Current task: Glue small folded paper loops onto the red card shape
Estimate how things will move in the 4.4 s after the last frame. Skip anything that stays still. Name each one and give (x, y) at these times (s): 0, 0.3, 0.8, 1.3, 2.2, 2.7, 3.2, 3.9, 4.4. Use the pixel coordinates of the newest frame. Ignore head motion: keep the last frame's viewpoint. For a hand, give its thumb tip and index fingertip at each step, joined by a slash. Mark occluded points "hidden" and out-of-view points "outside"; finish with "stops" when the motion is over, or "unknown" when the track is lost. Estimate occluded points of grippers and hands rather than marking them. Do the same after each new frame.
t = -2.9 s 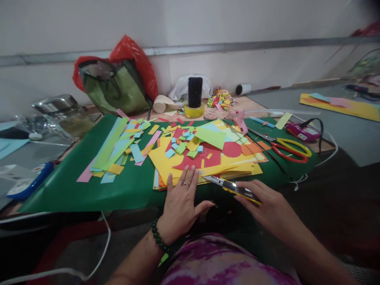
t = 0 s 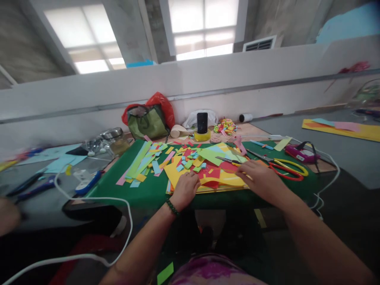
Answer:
narrow yellow paper strip: hidden (248, 170) (215, 150) (194, 137) (196, 138) (196, 138) (194, 140) (193, 144) (195, 144)
wide yellow paper strip: (218, 181) (172, 142) (139, 154) stops
left hand: (200, 182)/(200, 186) (152, 143)/(155, 146) (191, 132)/(197, 145) (190, 140)/(191, 143) (194, 143)/(195, 142) (193, 145)/(191, 145) (193, 145)/(192, 147) (194, 146)/(191, 150) (196, 146)/(194, 148)
right hand: (236, 172)/(237, 176) (258, 177)/(256, 180) (192, 132)/(190, 135) (189, 143)/(191, 146) (192, 143)/(193, 143) (191, 143)/(193, 146) (189, 146)/(193, 149) (189, 149)/(192, 151) (192, 142)/(195, 146)

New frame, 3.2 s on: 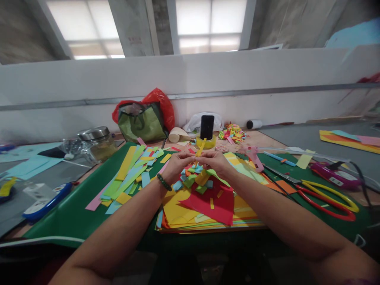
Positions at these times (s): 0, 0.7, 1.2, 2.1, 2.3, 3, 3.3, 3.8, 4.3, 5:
narrow yellow paper strip: (200, 150) (198, 156) (200, 156) (202, 156) (201, 157) (200, 157) (199, 158) (197, 163) (199, 158) (196, 158)
left hand: (198, 158)/(196, 159) (199, 158)/(195, 163) (203, 159)/(199, 161) (202, 162)/(200, 159) (200, 157)/(200, 156) (205, 166)/(199, 167) (206, 167)/(201, 168) (200, 153)/(199, 163) (203, 164)/(198, 166) (196, 158)/(200, 159)
right hand: (194, 159)/(197, 162) (193, 162)/(196, 165) (197, 154)/(201, 159) (201, 149)/(206, 154) (201, 148)/(205, 154) (200, 149)/(205, 155) (199, 149)/(205, 155) (198, 152)/(202, 157) (196, 156)/(199, 160) (196, 154)/(200, 160)

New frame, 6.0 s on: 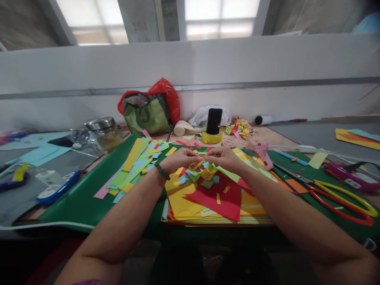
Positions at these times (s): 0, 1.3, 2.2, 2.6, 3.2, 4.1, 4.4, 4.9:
red and yellow scissors: (322, 192) (313, 180) outside (349, 230) (276, 244) (281, 249) (278, 247) (326, 224)
narrow yellow paper strip: (198, 164) (203, 161) (204, 164) (210, 172) (220, 181) (220, 182) (219, 185) (220, 176)
left hand: (207, 161)/(203, 165) (212, 158)/(207, 160) (213, 160)/(209, 166) (220, 166)/(216, 172) (228, 181)/(225, 183) (229, 180)/(226, 184) (231, 184)/(229, 186) (228, 177)/(223, 181)
right hand: (204, 158)/(205, 163) (319, 185)/(312, 182) (357, 220)/(348, 193) unknown

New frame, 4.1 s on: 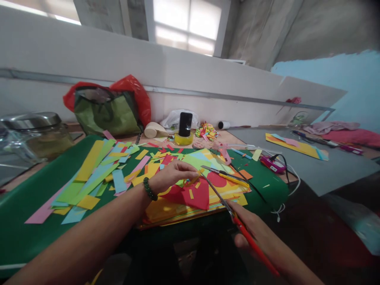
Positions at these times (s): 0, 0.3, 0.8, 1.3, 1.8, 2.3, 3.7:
red and yellow scissors: (236, 219) (233, 216) (260, 197) (255, 169) (265, 175) stops
pink hot glue gun: (221, 148) (221, 148) (221, 148) (221, 148) (223, 150) (229, 140) (217, 169)
narrow yellow paper strip: (192, 179) (192, 182) (192, 173) (185, 167) (190, 168) (184, 168) (185, 168)
left hand: (200, 176)/(197, 180) (201, 179)/(200, 181) (199, 173)/(195, 178) (194, 166)/(187, 172) (194, 171)/(189, 174) (190, 171)/(187, 168) (191, 170)/(187, 168)
right hand: (234, 241)/(216, 199) (239, 237)/(213, 199) (251, 195)/(251, 186) (255, 171)/(255, 168) (224, 159)/(233, 164) (224, 145)/(227, 149) (209, 179)/(200, 165)

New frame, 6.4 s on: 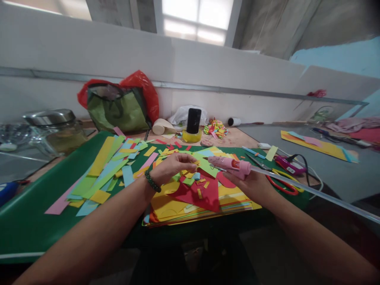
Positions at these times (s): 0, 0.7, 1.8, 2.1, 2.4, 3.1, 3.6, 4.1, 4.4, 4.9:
narrow yellow paper strip: (194, 165) (189, 161) (199, 165) (197, 170) (197, 170) (199, 172) (195, 171) (168, 132) (158, 132) (138, 151)
left hand: (200, 169)/(196, 165) (197, 165)/(191, 161) (202, 167)/(196, 167) (201, 167)/(197, 169) (201, 170)/(198, 170) (202, 171)/(199, 172) (197, 173)/(196, 173) (179, 137)/(178, 137) (170, 134)/(167, 133) (143, 147)/(141, 149)

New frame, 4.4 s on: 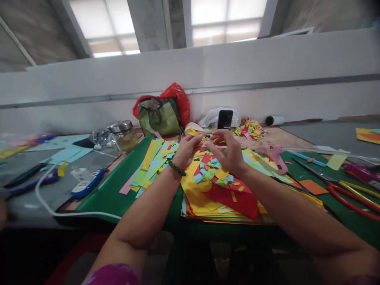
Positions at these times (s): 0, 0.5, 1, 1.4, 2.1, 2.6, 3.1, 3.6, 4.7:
narrow yellow paper strip: (194, 133) (176, 150) hidden hidden hidden hidden hidden hidden hidden
left hand: (204, 134)/(202, 134) (180, 147)/(178, 149) (177, 152)/(171, 150) (177, 136)/(179, 134) (182, 142)/(184, 142) (189, 151)/(194, 149) (188, 153)/(188, 157) (189, 156)/(190, 153) (200, 145)/(200, 141)
right hand: (210, 142)/(213, 136) (226, 133)/(224, 131) (229, 133)/(228, 128) (228, 134)/(226, 132) (224, 162)/(219, 163) (211, 156)/(208, 160) (215, 147)/(214, 151) (215, 147)/(214, 150) (211, 149)/(211, 146)

